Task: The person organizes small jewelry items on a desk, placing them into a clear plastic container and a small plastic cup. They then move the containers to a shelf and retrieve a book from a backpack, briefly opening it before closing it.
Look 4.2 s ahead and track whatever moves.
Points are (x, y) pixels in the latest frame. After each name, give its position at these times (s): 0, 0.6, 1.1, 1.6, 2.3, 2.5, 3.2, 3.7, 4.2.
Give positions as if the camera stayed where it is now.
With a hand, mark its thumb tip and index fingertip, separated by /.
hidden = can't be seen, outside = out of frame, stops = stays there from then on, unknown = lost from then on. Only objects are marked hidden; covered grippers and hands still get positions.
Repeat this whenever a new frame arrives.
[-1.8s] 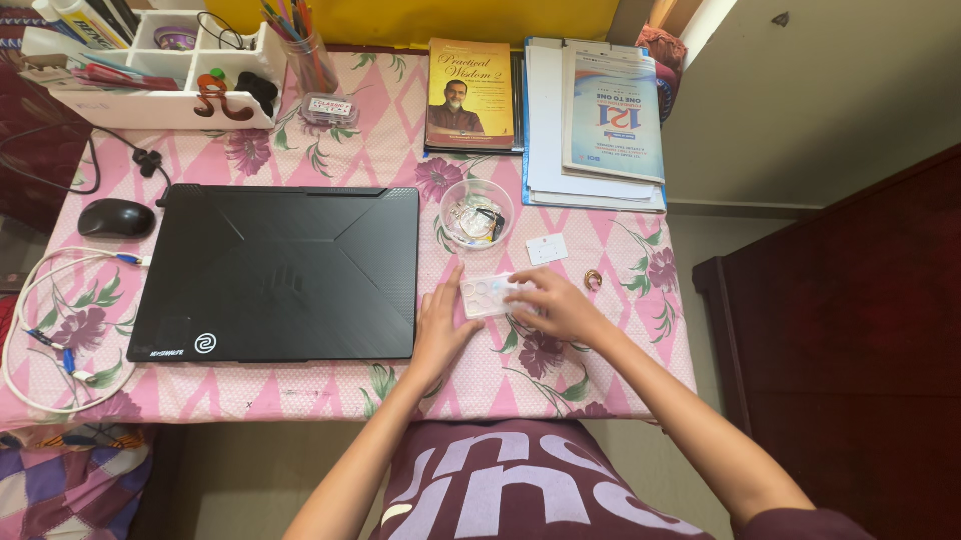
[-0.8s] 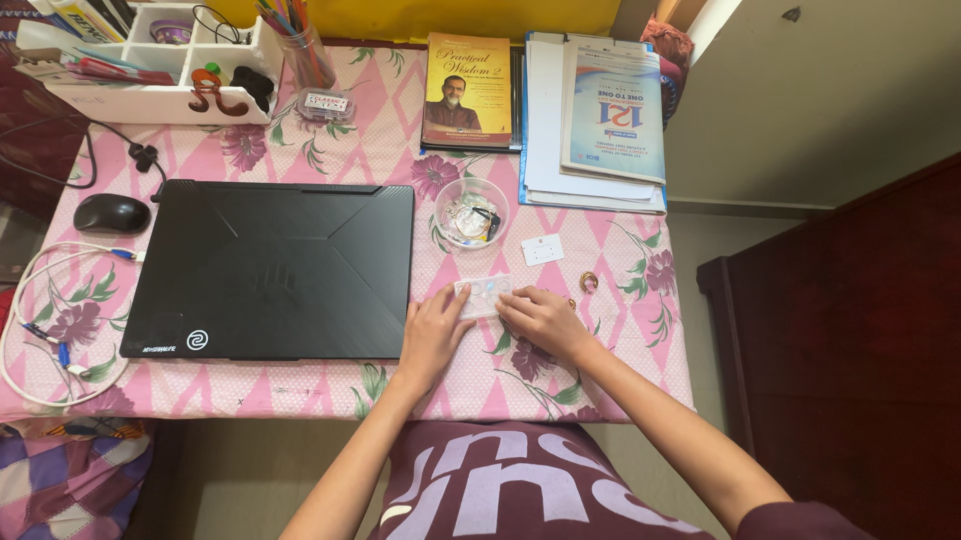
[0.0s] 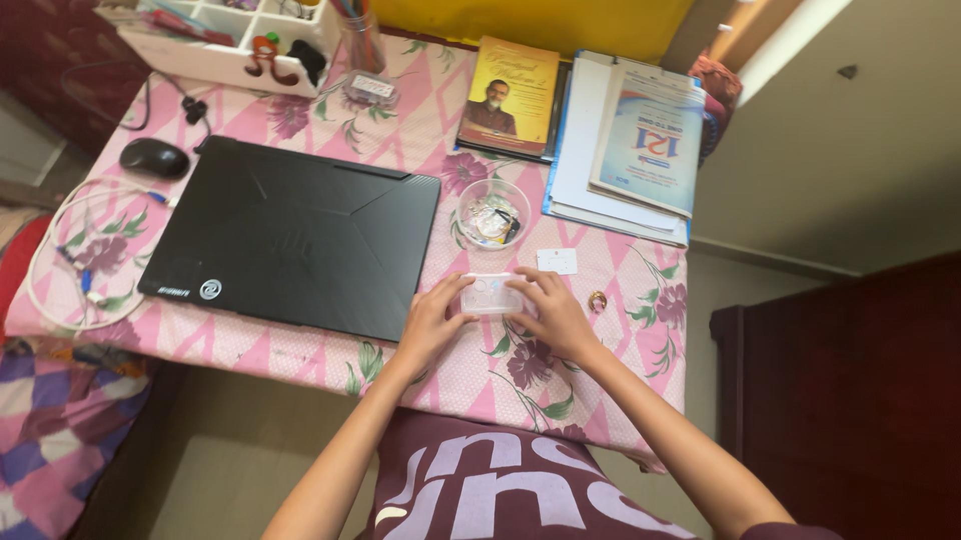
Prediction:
clear rectangular plastic jewelry box: (491, 294) (331, 314) (62, 442) outside outside outside hidden hidden hidden
left hand: (477, 317)/(472, 274) (328, 353)/(300, 307) (23, 494)/(6, 470) outside outside outside unknown
right hand: (509, 319)/(511, 285) (360, 304)/(353, 271) (77, 407)/(73, 384) outside outside outside unknown

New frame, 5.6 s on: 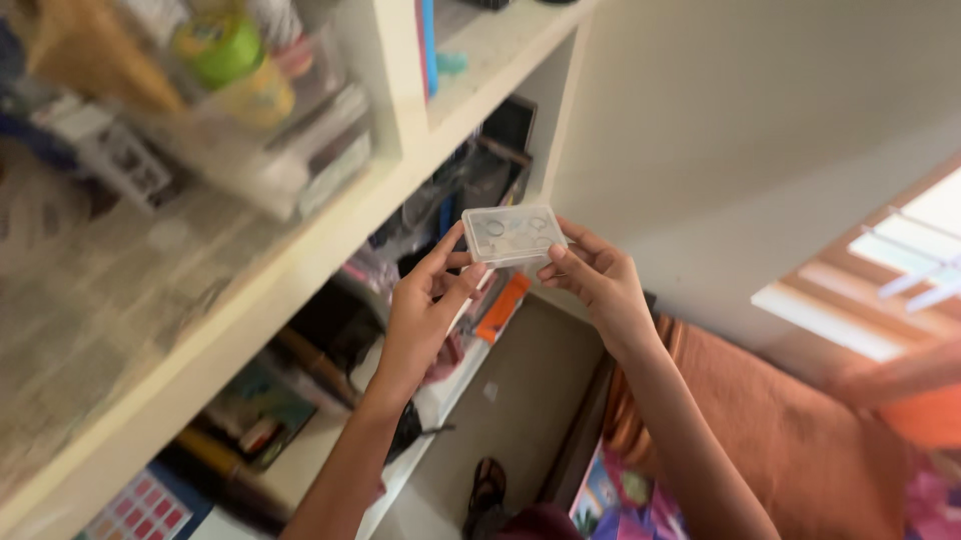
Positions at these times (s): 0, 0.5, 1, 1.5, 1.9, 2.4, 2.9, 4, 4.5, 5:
clear rectangular plastic jewelry box: (514, 234) (541, 133) (507, 90) (507, 81) (508, 90) (519, 108) (575, 57) hidden hidden hidden
left hand: (483, 271)/(464, 220) (522, 157)/(500, 141) (496, 96)/(489, 120) (500, 93)/(493, 115) (502, 106)/(491, 123) (513, 129)/(501, 138) (510, 183)/(507, 165) unknown
right hand: (557, 246)/(551, 220) (575, 134)/(560, 130) (527, 72)/(520, 81) (529, 77)/(525, 73) (533, 83)/(529, 84) (545, 103)/(543, 96) (554, 140)/(535, 133) unknown

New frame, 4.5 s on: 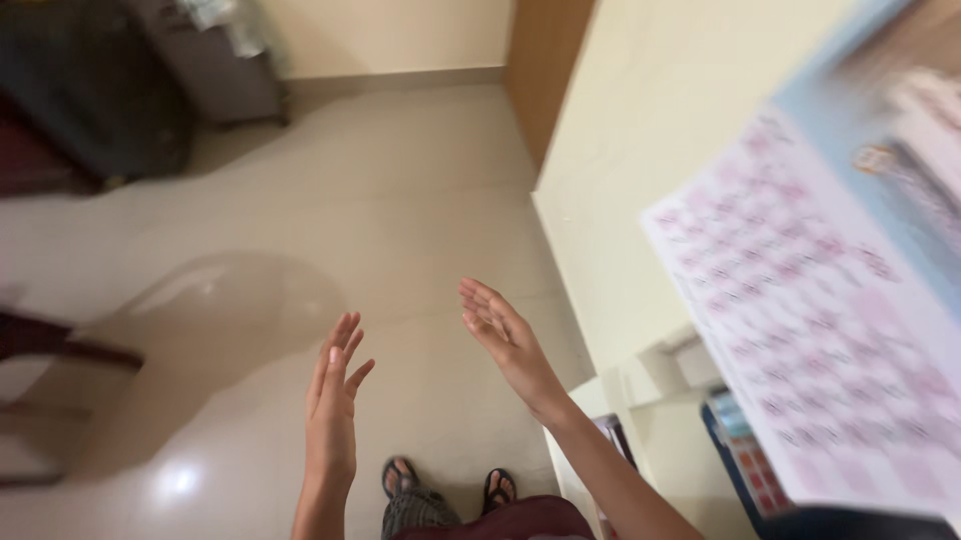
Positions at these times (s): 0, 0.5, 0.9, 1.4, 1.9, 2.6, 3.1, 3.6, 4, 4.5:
left hand: (333, 348)/(349, 315) (58, 423)/(86, 383) outside outside outside outside outside outside outside outside
right hand: (468, 317)/(464, 283) (222, 345)/(219, 328) outside outside outside outside outside outside outside outside

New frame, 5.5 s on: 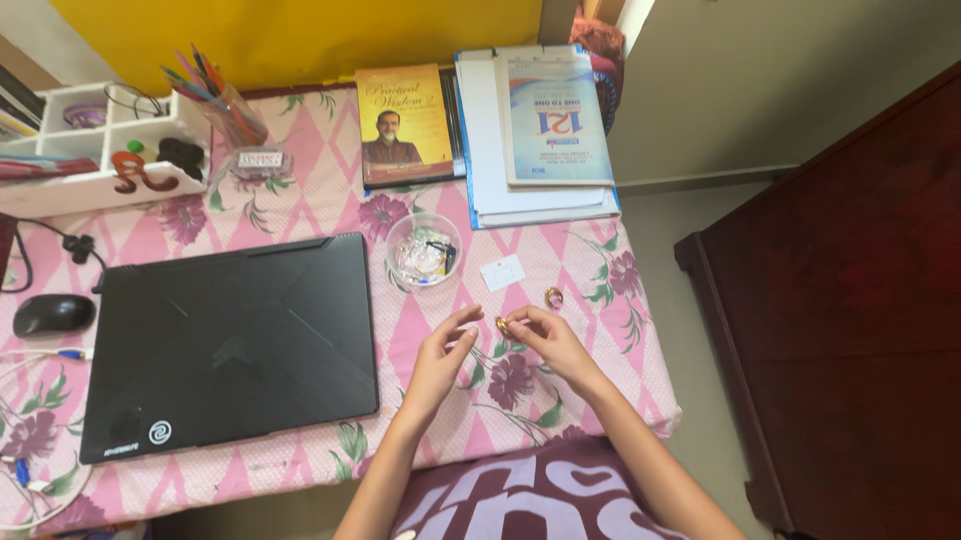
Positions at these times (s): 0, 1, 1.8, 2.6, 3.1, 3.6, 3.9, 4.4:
gold earring: (503, 324) (522, 311) (517, 319) (536, 318) (520, 340) stops
gold earring: (554, 299) (554, 299) (554, 299) (554, 299) (554, 299) (553, 298) (550, 301) (517, 297)
left hand: (476, 332)/(481, 309) (506, 319)/(514, 309) (505, 323)/(508, 314) (489, 338)/(486, 332) (485, 346)/(482, 336) (480, 330)/(478, 329) (499, 327)/(499, 323) (512, 307)/(511, 295)
right hand: (511, 323)/(502, 324) (525, 319)/(520, 304) (525, 322)/(520, 308) (525, 328)/(533, 317) (513, 353)/(520, 336) (560, 291)/(563, 282) (536, 308)/(548, 294) (521, 289)/(521, 298)

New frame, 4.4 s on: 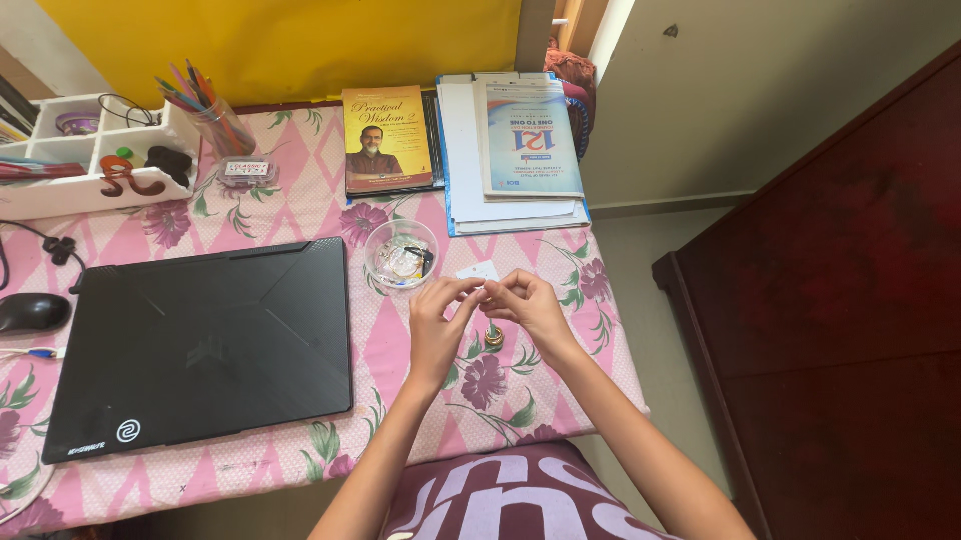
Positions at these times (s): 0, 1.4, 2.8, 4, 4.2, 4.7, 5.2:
gold earring: (490, 291) (474, 295) (507, 305) hidden hidden (499, 306) (499, 306)
small white earring card: (478, 274) (478, 274) (478, 274) (463, 271) (467, 271) (469, 272) (453, 282)
left hand: (483, 296)/(483, 285) (464, 292)/(465, 291) (454, 325)/(452, 323) (434, 324)/(432, 322) (433, 324)/(431, 321) (431, 313)/(432, 306) (434, 293)/(446, 294)
right hand: (493, 282)/(494, 292) (480, 302)/(481, 288) (499, 319)/(510, 309) (470, 289)/(473, 272) (481, 280)/(481, 275) (473, 270)/(480, 260) (491, 289)/(494, 287)

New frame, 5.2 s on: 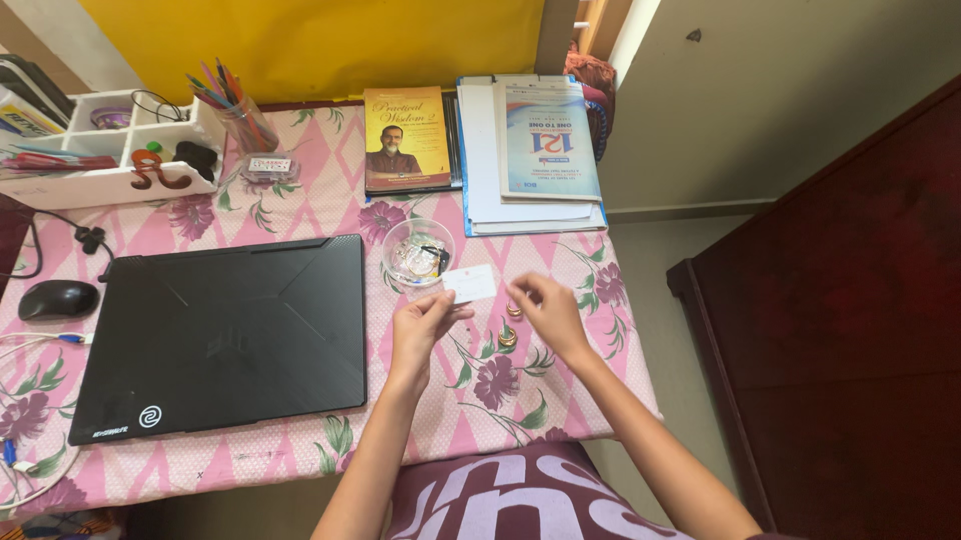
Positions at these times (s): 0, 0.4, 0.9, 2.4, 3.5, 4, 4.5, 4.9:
gold earring: (506, 339) (504, 335) (490, 296) (493, 296) (486, 292) (487, 288) (507, 300) (499, 311)
small white earring card: (468, 283) (465, 282) (489, 278) (495, 274) (497, 277) (497, 272) (521, 285) (513, 293)
left hand: (449, 294)/(461, 295) (450, 296)/(456, 292) (473, 291)/(479, 288) (487, 295)/(483, 297) (486, 306)/(485, 305) (481, 308)/(474, 296) (465, 340)/(462, 337) (474, 326)/(472, 325)
right hand: (506, 292)/(509, 290) (505, 347)/(508, 337) (504, 300)/(490, 295) (502, 297)/(495, 294) (504, 294)/(503, 293) (505, 294)/(503, 280) (533, 300)/(524, 296) (523, 310)/(516, 303)

